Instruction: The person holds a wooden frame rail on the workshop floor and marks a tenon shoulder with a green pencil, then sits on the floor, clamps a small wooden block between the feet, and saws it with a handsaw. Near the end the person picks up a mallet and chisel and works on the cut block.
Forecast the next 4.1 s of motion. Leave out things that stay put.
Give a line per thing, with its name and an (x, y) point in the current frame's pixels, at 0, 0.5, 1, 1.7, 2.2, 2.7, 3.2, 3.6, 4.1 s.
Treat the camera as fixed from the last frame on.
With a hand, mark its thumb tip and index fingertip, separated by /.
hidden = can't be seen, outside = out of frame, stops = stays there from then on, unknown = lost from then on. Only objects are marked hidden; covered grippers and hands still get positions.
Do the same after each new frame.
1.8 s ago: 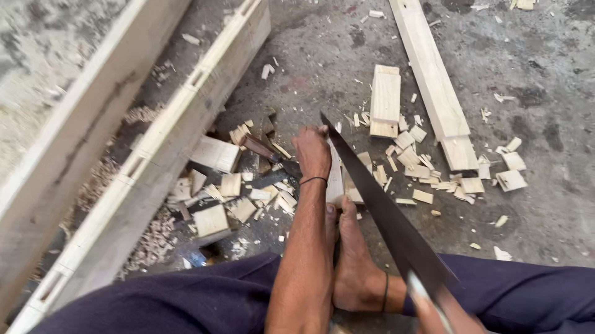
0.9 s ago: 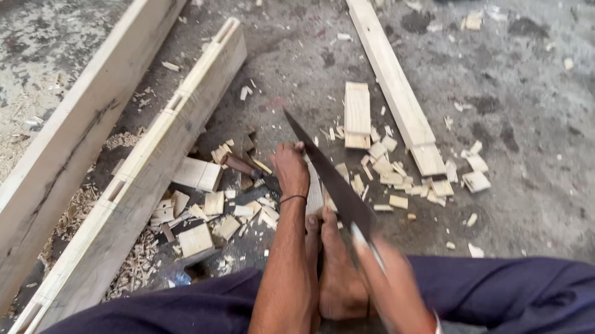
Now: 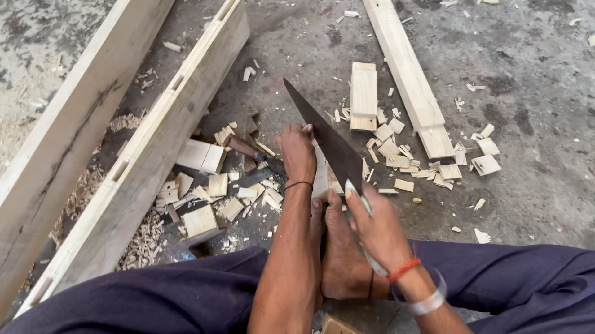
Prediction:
handsaw with white handle: (337, 153) (337, 151) (338, 153) (356, 169) (351, 164) (353, 165) (350, 164) (395, 190) (419, 215)
left hand: (308, 131)/(305, 134) (312, 130)/(311, 134) (312, 128)/(311, 134) (317, 128)/(314, 132) (315, 128)/(313, 135) (316, 131)/(311, 135) (315, 133)/(310, 136) (318, 135)/(318, 134) (311, 131)/(310, 132)
right hand: (356, 209)/(353, 213) (356, 203)/(356, 209) (353, 200)/(354, 209) (387, 224)/(380, 217) (384, 231)/(379, 224) (386, 226)/(382, 227) (379, 218)/(375, 213) (439, 257)/(429, 249) (429, 281)/(417, 252)

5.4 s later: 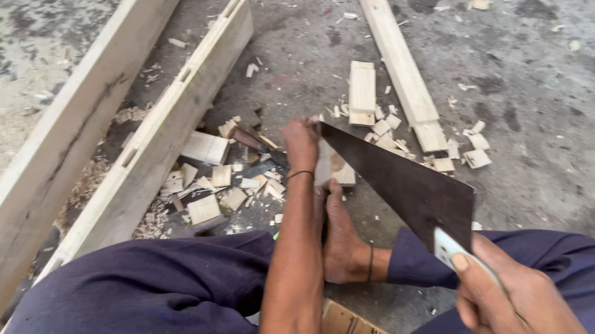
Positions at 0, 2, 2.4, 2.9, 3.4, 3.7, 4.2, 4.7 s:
handsaw with white handle: (414, 193) outside (329, 82) (317, 117) (311, 113) stops
short wooden rail with tenon: (323, 162) hidden (148, 189) (148, 242) (154, 262) (155, 256) (150, 245) (218, 225)
hammer with wooden handle: (192, 232) (192, 232) (192, 232) (192, 232) (192, 232) (202, 260) (199, 210) (289, 30)
right hand: (445, 254)/(439, 237) (447, 50)/(445, 4) (369, 115)/(359, 88) (344, 154)/(333, 136) (252, 269)/(247, 257) (215, 281)/(231, 271) (200, 234)/(202, 230) (249, 51)/(268, 55)

